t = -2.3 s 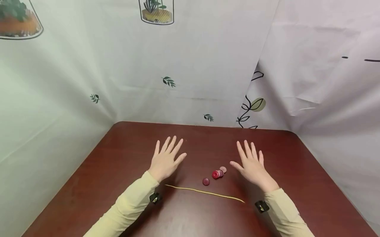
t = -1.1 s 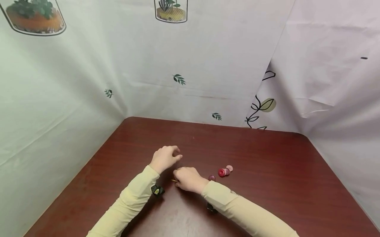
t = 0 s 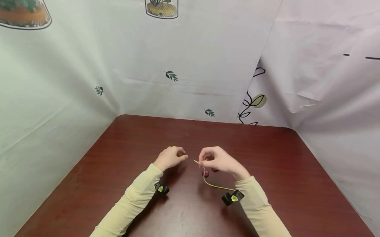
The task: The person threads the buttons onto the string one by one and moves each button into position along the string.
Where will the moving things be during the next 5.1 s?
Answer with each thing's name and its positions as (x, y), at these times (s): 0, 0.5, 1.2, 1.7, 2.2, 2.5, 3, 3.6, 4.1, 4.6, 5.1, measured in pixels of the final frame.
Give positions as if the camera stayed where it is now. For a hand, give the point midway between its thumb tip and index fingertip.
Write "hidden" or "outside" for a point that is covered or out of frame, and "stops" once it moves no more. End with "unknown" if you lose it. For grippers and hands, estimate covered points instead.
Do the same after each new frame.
yellow string: (209, 184) (212, 178) (215, 177) (217, 176) (218, 173) (216, 173) (214, 174) (216, 173) (214, 174) stops
dark purple button: (206, 174) (206, 174) (206, 173) (205, 161) (203, 155) (200, 150) (200, 147) (202, 146) stops
left hand: (184, 158) (200, 166) (204, 177) (205, 165) (203, 158) (200, 154) (199, 151) stops
right hand: (198, 166) (210, 157) (218, 153) (218, 153) (217, 148) (213, 148) (209, 150) (209, 149) (206, 151) stops

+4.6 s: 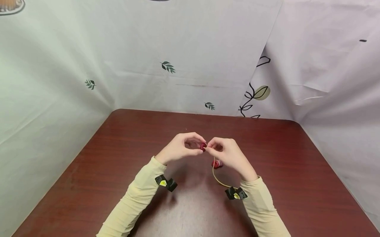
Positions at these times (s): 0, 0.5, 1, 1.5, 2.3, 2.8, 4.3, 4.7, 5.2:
yellow string: (214, 174) (213, 174) (212, 174) (212, 174) (209, 174) (210, 173) (222, 161) (224, 157) (220, 158)
dark purple button: (203, 147) (203, 147) (202, 149) (204, 149) (204, 148) (205, 148) (220, 154) (224, 156) (224, 158)
left hand: (202, 149) (201, 150) (201, 152) (201, 150) (201, 149) (200, 147) (193, 142) (190, 140) (185, 145)
right hand: (205, 151) (204, 152) (204, 152) (204, 152) (200, 151) (201, 151) (217, 159) (222, 159) (222, 163)

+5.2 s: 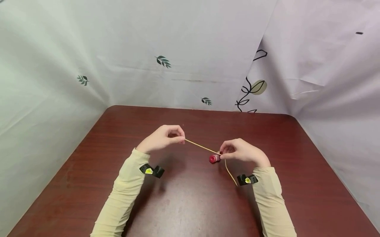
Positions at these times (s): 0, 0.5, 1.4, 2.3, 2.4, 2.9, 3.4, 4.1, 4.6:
yellow string: (217, 153) (212, 160) (206, 165) (205, 163) (205, 163) (203, 167) (203, 166) (205, 163) (207, 163)
dark purple button: (221, 153) (223, 161) (225, 166) (228, 164) (228, 164) (223, 168) stops
left hand: (181, 141) (175, 152) (165, 162) (163, 163) (163, 163) (167, 158) (187, 147) (196, 142) (199, 143)
right hand: (219, 158) (220, 164) (224, 169) (228, 167) (228, 167) (229, 164) (208, 136) (197, 142) (205, 143)

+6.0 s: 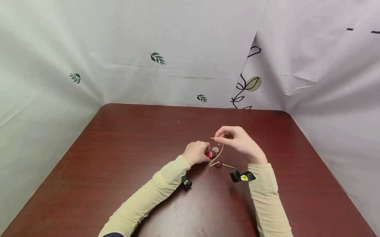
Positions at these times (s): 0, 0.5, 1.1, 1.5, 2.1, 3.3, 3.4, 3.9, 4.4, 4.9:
red button: (208, 155) (207, 154) (201, 147) (200, 142) stops
left hand: (207, 159) (205, 157) (200, 151) (198, 145) stops
right hand: (213, 141) (213, 141) (208, 142) (208, 141) (203, 145) stops

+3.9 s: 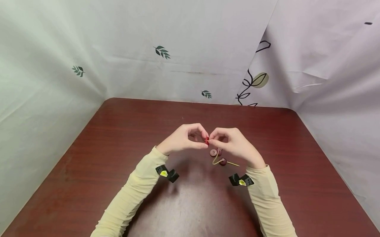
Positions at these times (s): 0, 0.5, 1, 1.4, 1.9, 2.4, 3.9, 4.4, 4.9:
yellow string: (214, 162) (213, 162) (212, 162) (209, 162) (208, 162) (205, 160) (209, 155) (210, 153) (209, 158)
red button: (207, 141) (209, 140) (209, 141) (208, 139) (204, 143) (201, 160) (212, 161) (217, 159) (219, 159)
left hand: (204, 143) (205, 144) (205, 143) (203, 140) (203, 140) (203, 140) (196, 135) (195, 136) (200, 140)
right hand: (207, 144) (209, 143) (208, 143) (205, 146) (203, 141) (204, 144) (211, 164) (217, 164) (214, 159)

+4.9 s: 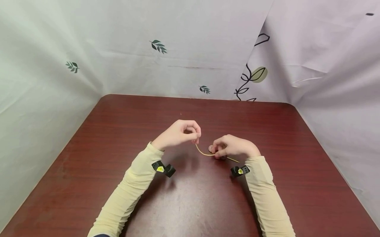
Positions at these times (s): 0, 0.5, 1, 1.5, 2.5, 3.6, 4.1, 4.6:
yellow string: (207, 155) (205, 153) (214, 152) (219, 151) (224, 151) (222, 154) stops
pale pink button: (211, 149) (211, 149) (211, 149) (211, 149) (213, 148) (200, 139) (202, 135) (202, 134)
left hand: (197, 137) (200, 133) (200, 131) (206, 138) (209, 149) (201, 140) (202, 137) (202, 135)
right hand: (212, 156) (201, 131) (206, 135) (211, 135) (214, 136) (210, 138) stops

